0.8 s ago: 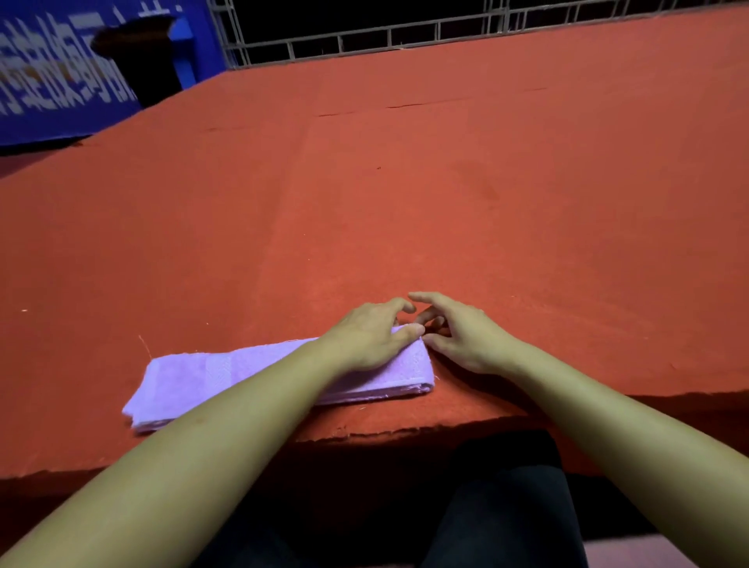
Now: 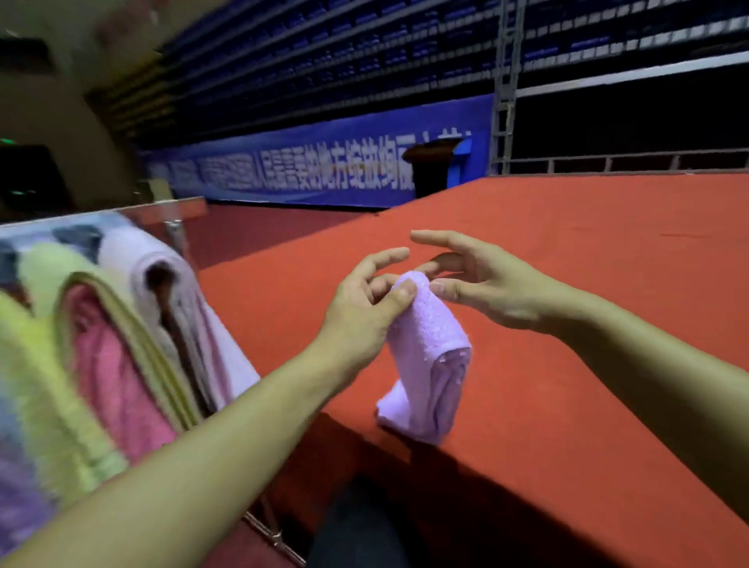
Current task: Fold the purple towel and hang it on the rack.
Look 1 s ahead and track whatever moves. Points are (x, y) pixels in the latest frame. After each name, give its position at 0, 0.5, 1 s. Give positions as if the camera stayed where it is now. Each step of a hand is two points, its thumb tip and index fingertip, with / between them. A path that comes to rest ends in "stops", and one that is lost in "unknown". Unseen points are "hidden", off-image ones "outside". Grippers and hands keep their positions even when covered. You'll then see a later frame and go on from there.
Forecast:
purple towel: (426, 357) outside hidden
left hand: (418, 287)/(414, 256) outside unknown
right hand: (428, 287)/(410, 240) outside unknown

